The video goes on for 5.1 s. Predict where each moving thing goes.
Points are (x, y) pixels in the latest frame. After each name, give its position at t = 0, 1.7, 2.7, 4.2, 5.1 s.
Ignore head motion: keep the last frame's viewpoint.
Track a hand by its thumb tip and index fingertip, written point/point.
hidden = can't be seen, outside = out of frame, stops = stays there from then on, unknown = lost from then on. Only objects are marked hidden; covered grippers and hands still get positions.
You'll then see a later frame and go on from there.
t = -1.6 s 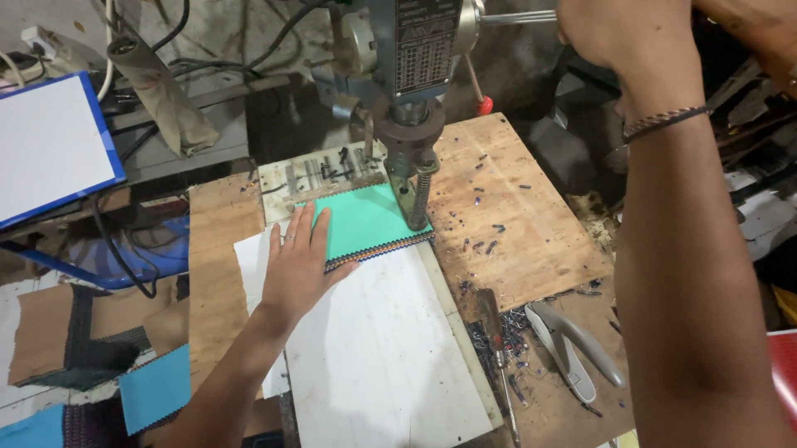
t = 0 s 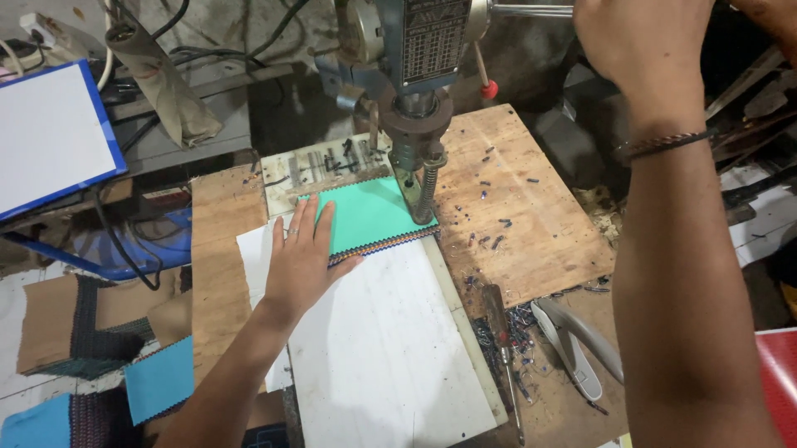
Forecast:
chrome drill press feed lever: (542, 10) (546, 28) (541, 36) (534, 45) (535, 53)
right hand: (543, 84)/(573, 107) outside/(620, 52) outside/(615, 73) (559, 22)/(572, 96) (568, 23)/(543, 77)

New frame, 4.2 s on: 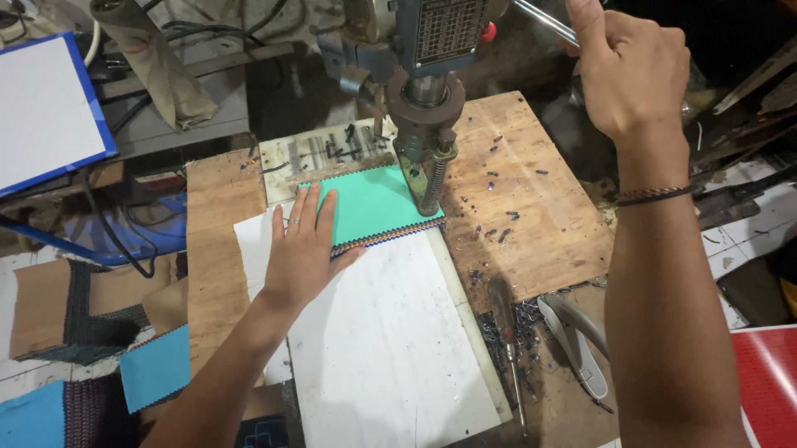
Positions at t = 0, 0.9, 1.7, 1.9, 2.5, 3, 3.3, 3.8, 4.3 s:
chrome drill press feed lever: (550, 22) (552, 31) (548, 38) (546, 40) (543, 44) (539, 46) stops
right hand: outside/(587, 79) outside/(557, 58) (590, 11)/(546, 76) (588, 16)/(543, 89) (584, 31)/(548, 114) (585, 33)/(548, 115) (582, 39)/(554, 119) (579, 46)/(546, 114) (576, 48)/(541, 112)

